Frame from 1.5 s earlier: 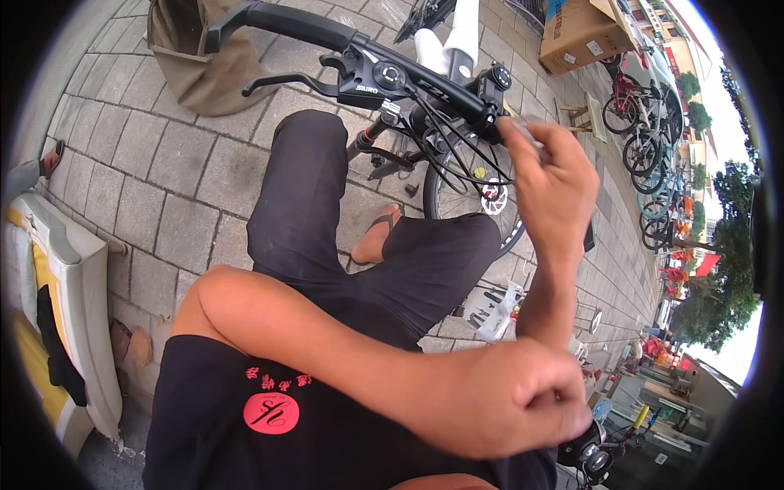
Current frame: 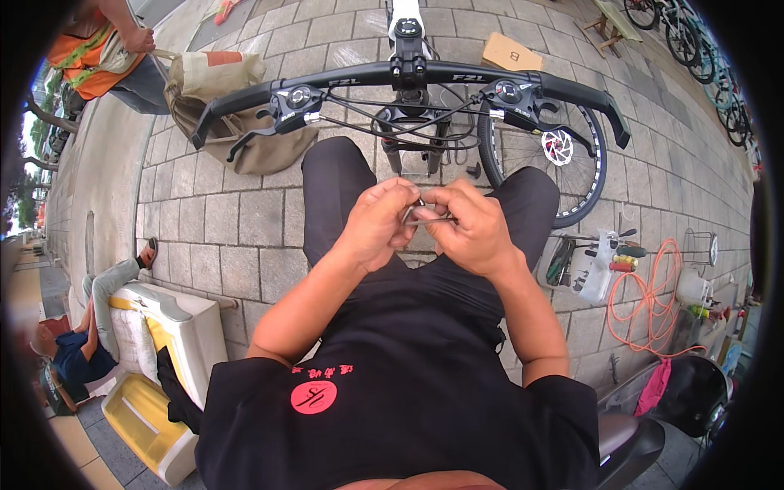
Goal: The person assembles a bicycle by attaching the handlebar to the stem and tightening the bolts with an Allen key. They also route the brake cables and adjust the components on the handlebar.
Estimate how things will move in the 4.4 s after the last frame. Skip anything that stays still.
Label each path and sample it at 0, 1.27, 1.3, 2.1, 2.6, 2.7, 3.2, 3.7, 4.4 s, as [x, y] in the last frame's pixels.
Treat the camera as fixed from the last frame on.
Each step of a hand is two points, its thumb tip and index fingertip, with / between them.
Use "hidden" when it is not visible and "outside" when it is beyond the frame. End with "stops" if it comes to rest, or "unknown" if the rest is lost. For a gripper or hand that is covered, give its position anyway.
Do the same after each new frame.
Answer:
silver L-shaped Allen key: [426, 220] [417, 157] [418, 160] [451, 153] [482, 187] [511, 214] [419, 152] [404, 134] [408, 124]
left hand: [410, 188]/[415, 195] [203, 390]/[124, 360] [203, 386]/[132, 359] [214, 343]/[199, 341] [216, 222]/[200, 209] [321, 83]/[324, 50] [399, 91]/[403, 55] [394, 86]/[400, 54] [395, 84]/[403, 55]
right hand: [425, 216]/[430, 201] [423, 113]/[437, 109] [423, 117]/[437, 112] [425, 119]/[435, 119] [459, 216]/[451, 199] [475, 211]/[469, 184] [440, 157]/[413, 125] [423, 137]/[404, 116] [421, 114]/[394, 97]

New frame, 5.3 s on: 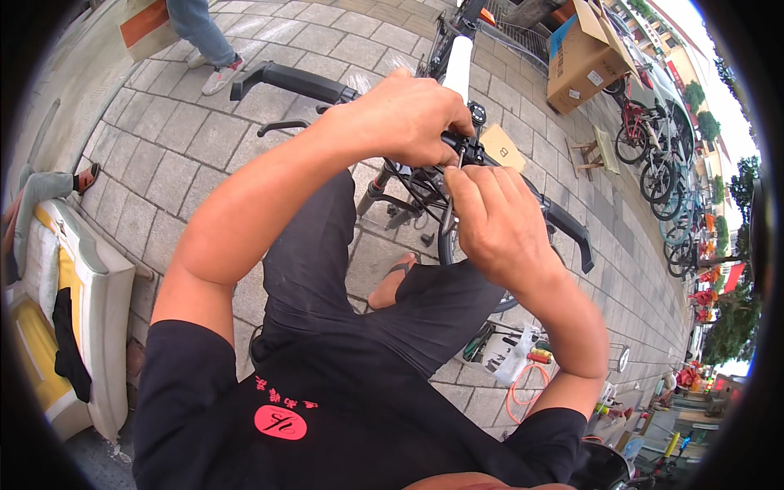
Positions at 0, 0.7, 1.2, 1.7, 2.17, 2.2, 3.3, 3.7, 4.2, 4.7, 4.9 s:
silver L-shaped Allen key: [452, 198] [448, 206] [469, 236] [444, 283] [439, 251] [439, 249] [438, 232] [446, 233] [448, 229] [444, 223] [442, 229]
left hand: [445, 155]/[457, 131] [446, 153]/[460, 129] [449, 140]/[465, 118] [438, 246]/[447, 257] [445, 215]/[450, 219] [444, 212]/[450, 216] [438, 212]/[455, 225] [448, 219]/[455, 234] [448, 220]/[465, 235] [446, 221]/[450, 242] [445, 212]/[454, 233]
right hand: [458, 200]/[456, 174] [456, 192]/[458, 179] [462, 195]/[489, 232] [442, 261]/[452, 272] [451, 269]/[427, 281] [451, 265]/[428, 278] [445, 241]/[424, 249] [452, 245]/[434, 253] [458, 243]/[436, 249] [436, 246]/[425, 250] [440, 244]/[424, 246]

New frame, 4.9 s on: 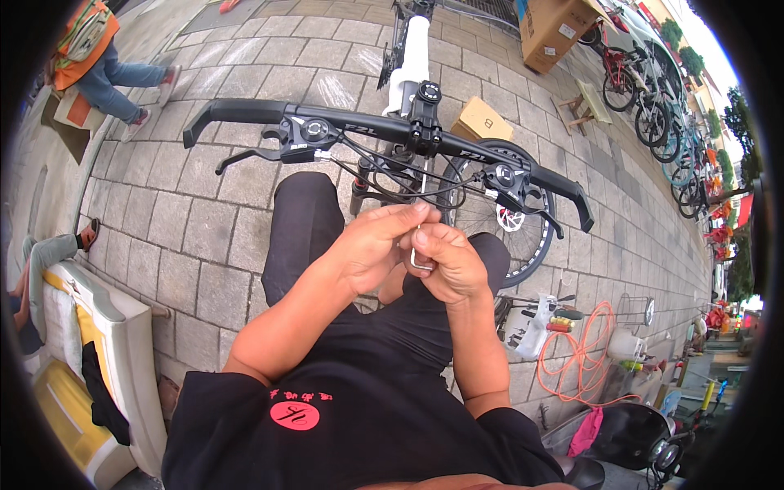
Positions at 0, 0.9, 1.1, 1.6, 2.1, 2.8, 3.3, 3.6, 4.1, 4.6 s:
silver L-shaped Allen key: [420, 218] [420, 218] [423, 219] [415, 222] [430, 203] [337, 223] [307, 231] [276, 260] [261, 271] [275, 276]
left hand: [419, 201]/[435, 219] [420, 200]/[435, 218] [422, 206]/[435, 221] [422, 202]/[420, 222] [309, 233]/[309, 206] [279, 364]/[280, 362] [279, 326]/[284, 331] [284, 371]/[287, 376] [289, 339]/[282, 360] [281, 359]/[287, 363]
right hand: [421, 234]/[406, 239] [429, 228]/[407, 241] [430, 229]/[404, 238] [424, 223]/[411, 236] [442, 211]/[434, 226] [353, 274]/[353, 267] [317, 251]/[320, 241] [285, 267]/[285, 258] [273, 276]/[279, 271] [285, 282]/[296, 277]

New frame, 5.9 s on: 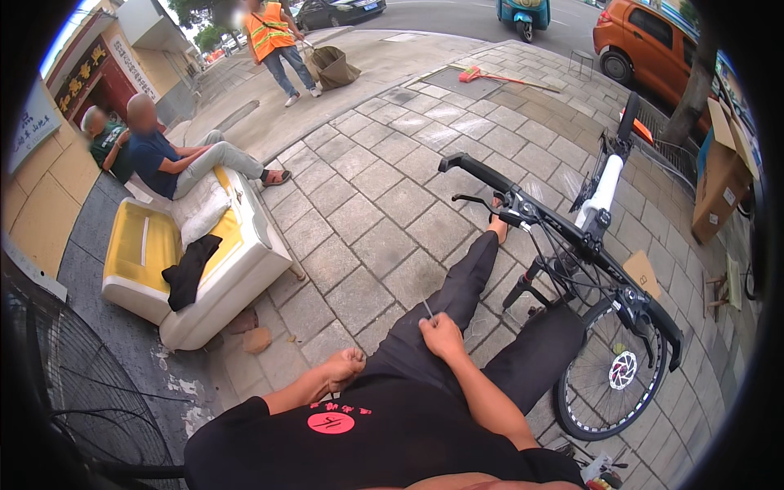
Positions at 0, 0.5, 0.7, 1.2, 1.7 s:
silver L-shaped Allen key: [429, 311] [388, 349] [398, 313] [386, 336] [386, 326]
left hand: [367, 368]/[359, 360] [358, 372]/[342, 370] [359, 370]/[342, 367] [344, 374]/[338, 373] [357, 362]/[356, 376]
right hand: [421, 322]/[429, 326] [392, 359]/[403, 364] [398, 327]/[413, 325] [394, 341]/[402, 340] [391, 334]/[399, 336]

